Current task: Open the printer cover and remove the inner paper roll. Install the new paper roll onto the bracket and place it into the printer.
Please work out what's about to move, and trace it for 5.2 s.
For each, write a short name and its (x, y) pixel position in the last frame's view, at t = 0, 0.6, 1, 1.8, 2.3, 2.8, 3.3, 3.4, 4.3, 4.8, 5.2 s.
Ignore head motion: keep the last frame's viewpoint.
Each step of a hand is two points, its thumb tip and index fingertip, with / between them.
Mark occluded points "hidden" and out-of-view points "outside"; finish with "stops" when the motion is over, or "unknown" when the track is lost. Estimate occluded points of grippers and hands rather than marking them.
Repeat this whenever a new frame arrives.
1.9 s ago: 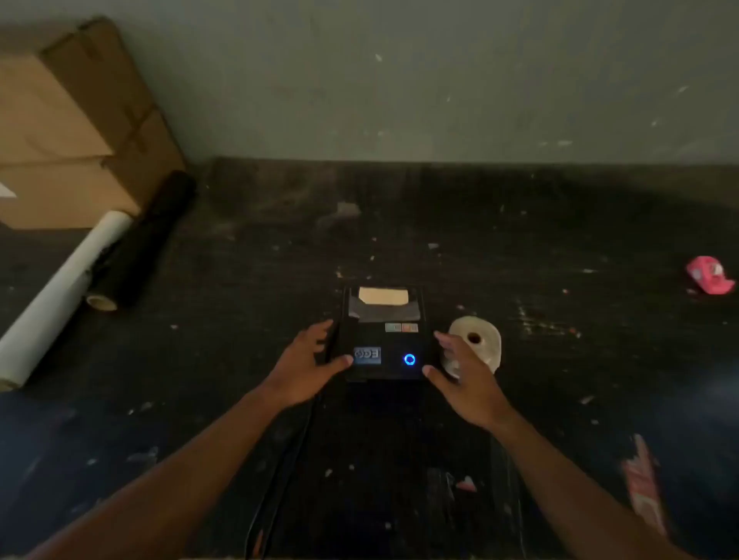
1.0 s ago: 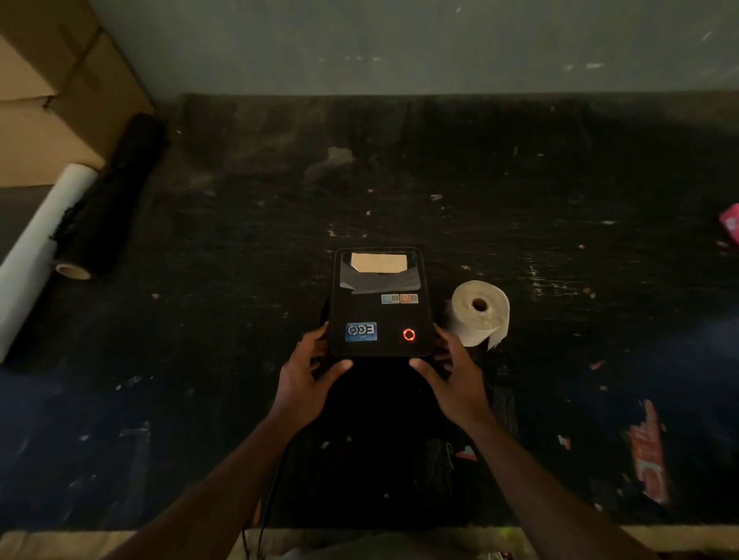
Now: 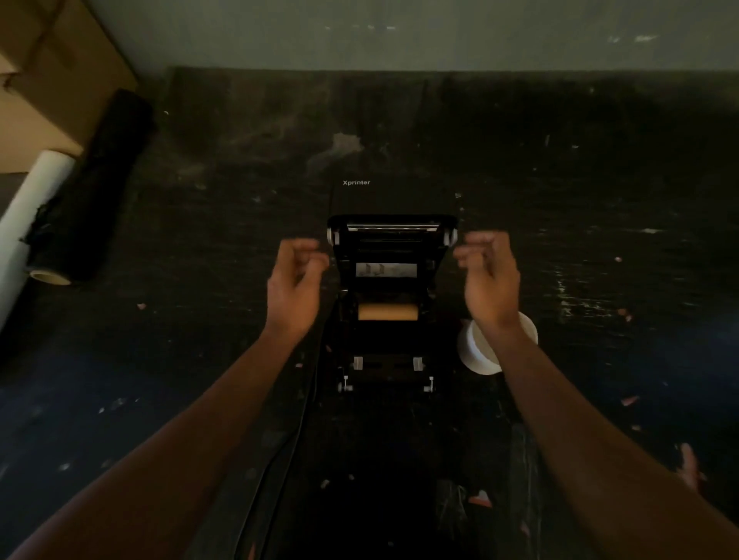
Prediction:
empty brown cardboard core: (388, 312) (391, 297) (431, 410) (519, 445) (561, 457) (571, 467) (559, 431) (544, 418) (531, 417) (527, 419) (524, 421)
white label paper roll: (497, 343) (497, 343) (497, 343) (497, 343) (497, 343) (497, 343) (497, 343) (500, 342) (502, 338) (507, 382) (474, 374)
black spindle rod: hidden (391, 297) (441, 413) hidden hidden hidden hidden hidden hidden hidden hidden
black plastic roll guide plate: hidden (354, 297) (393, 392) (493, 438) (496, 422) (515, 434) (493, 446) (493, 446) (493, 446) hidden hidden
black plastic roll guide plate: hidden (430, 295) (495, 415) hidden hidden hidden hidden hidden hidden hidden hidden
small orange tape piece: hidden hidden hidden (522, 381) (522, 381) (522, 381) (522, 381) (522, 382) (517, 356) (527, 386) (557, 392)
left hand: (322, 263)/(319, 247) (354, 307)/(353, 292) (398, 410)/(398, 397) (491, 435)/(476, 411) (493, 427)/(483, 418) (505, 435)/(515, 414) (538, 389)/(514, 352) (543, 373)/(510, 340) (529, 347)/(502, 331) (524, 386)/(494, 377) (477, 378)/(454, 368)
right hand: (469, 255)/(469, 239) (428, 305)/(426, 289) (491, 419)/(493, 415) (560, 458)/(551, 442) (597, 477)/(595, 463) (609, 487)/(607, 474) (582, 463)/(593, 447) (564, 444)/(573, 424) (541, 407)/(554, 392) (551, 413)/(547, 398) (570, 409)/(572, 404)

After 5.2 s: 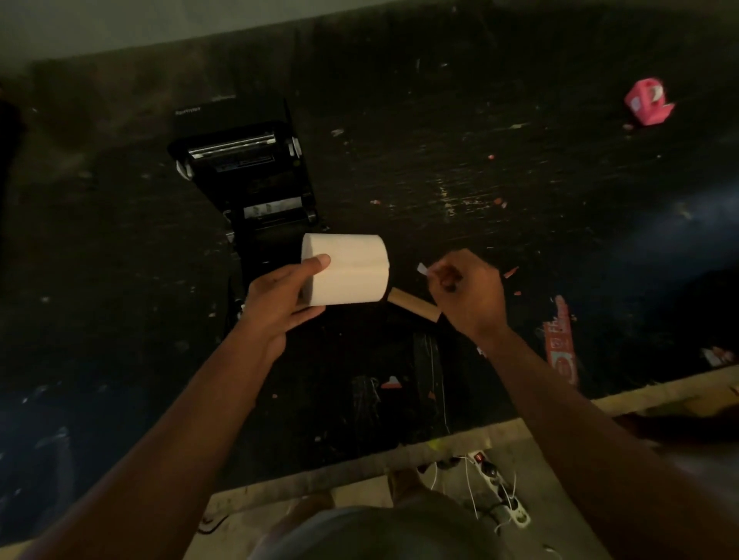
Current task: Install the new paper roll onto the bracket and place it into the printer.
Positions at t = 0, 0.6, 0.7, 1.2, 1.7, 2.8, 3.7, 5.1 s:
white label paper roll: (345, 269) (309, 283) (303, 289) (280, 307) (301, 302) (272, 309) (271, 314) (512, 308)
black spindle rod: hidden hidden hidden hidden (395, 283) (307, 294) hidden (488, 292)
small orange tape piece: (424, 269) (409, 300) (411, 301) (400, 295) (411, 304) stops
left hand: (327, 260)/(316, 262) (279, 282)/(278, 278) (272, 292)/(274, 288) (230, 324)/(244, 308) (252, 319)/(270, 303) (216, 328)/(247, 304) (216, 337)/(260, 304) (467, 311)/(460, 298)
right hand: (432, 278)/(430, 272) (410, 329)/(408, 311) (407, 334)/(404, 318) (386, 328)/(389, 304) (417, 277)/(436, 252) (379, 358)/(371, 329) (297, 327)/(305, 285) (562, 319)/(559, 294)

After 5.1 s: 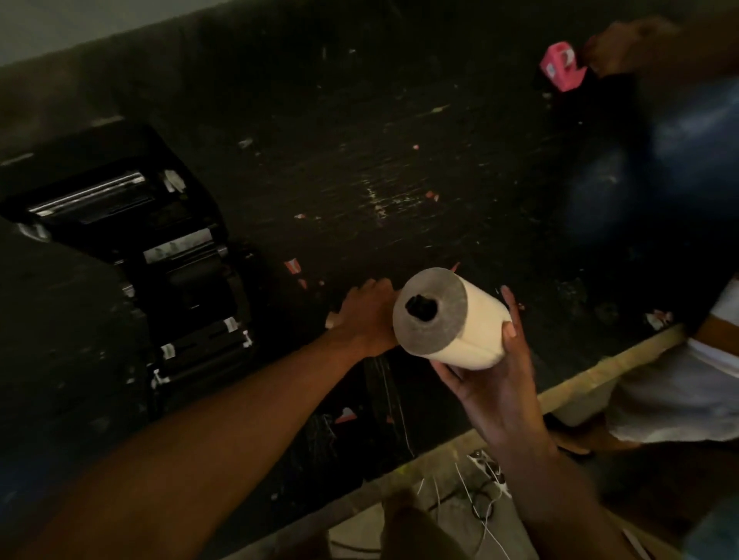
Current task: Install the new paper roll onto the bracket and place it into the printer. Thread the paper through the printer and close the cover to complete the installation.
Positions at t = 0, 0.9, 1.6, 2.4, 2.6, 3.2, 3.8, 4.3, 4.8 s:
white label paper roll: (453, 319) (442, 307) (321, 327) (152, 301) (164, 280) (186, 287) (184, 290) (186, 288) (191, 290)
black spindle rod: (424, 308) (405, 294) hidden hidden hidden hidden hidden hidden hidden
left hand: (411, 325)/(402, 312) (391, 283)/(397, 267) (258, 358)/(267, 321) (112, 349)/(72, 314) (128, 317)/(94, 289) (156, 317)/(131, 291) (159, 320)/(142, 319) (170, 332)/(159, 329) (173, 337)/(170, 338)
right hand: (503, 326)/(495, 301) (483, 311)/(470, 294) (338, 326)/(365, 301) (163, 310)/(185, 269) (178, 287)/(196, 254) (208, 292)/(221, 270) (205, 296)/(210, 288) (217, 312)/(218, 306) (223, 318)/(233, 308)

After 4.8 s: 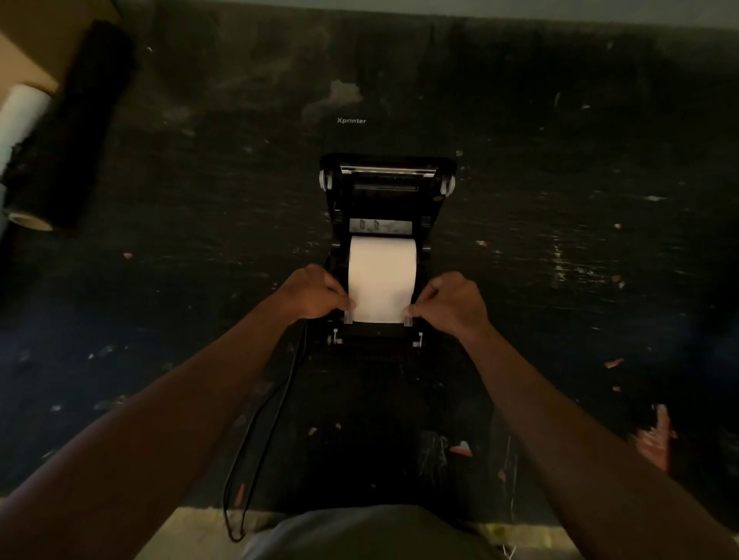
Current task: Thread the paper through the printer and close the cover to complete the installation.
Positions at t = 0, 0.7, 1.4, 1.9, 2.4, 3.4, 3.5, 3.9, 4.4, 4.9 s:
black hinged printer cover: (387, 171) (387, 171) (387, 171) (387, 171) (390, 177) (379, 296) stops
left hand: (354, 306)/(347, 304) (370, 353)/(372, 321) (350, 359)/(366, 347) (354, 358)/(355, 338) (347, 154)/(329, 132) (329, 346)/(324, 320) stops
right hand: (406, 312)/(417, 306) (383, 346)/(381, 328) (400, 361)/(394, 350) (401, 366)/(400, 353) (437, 134)/(447, 133) (425, 349)/(439, 333) stops

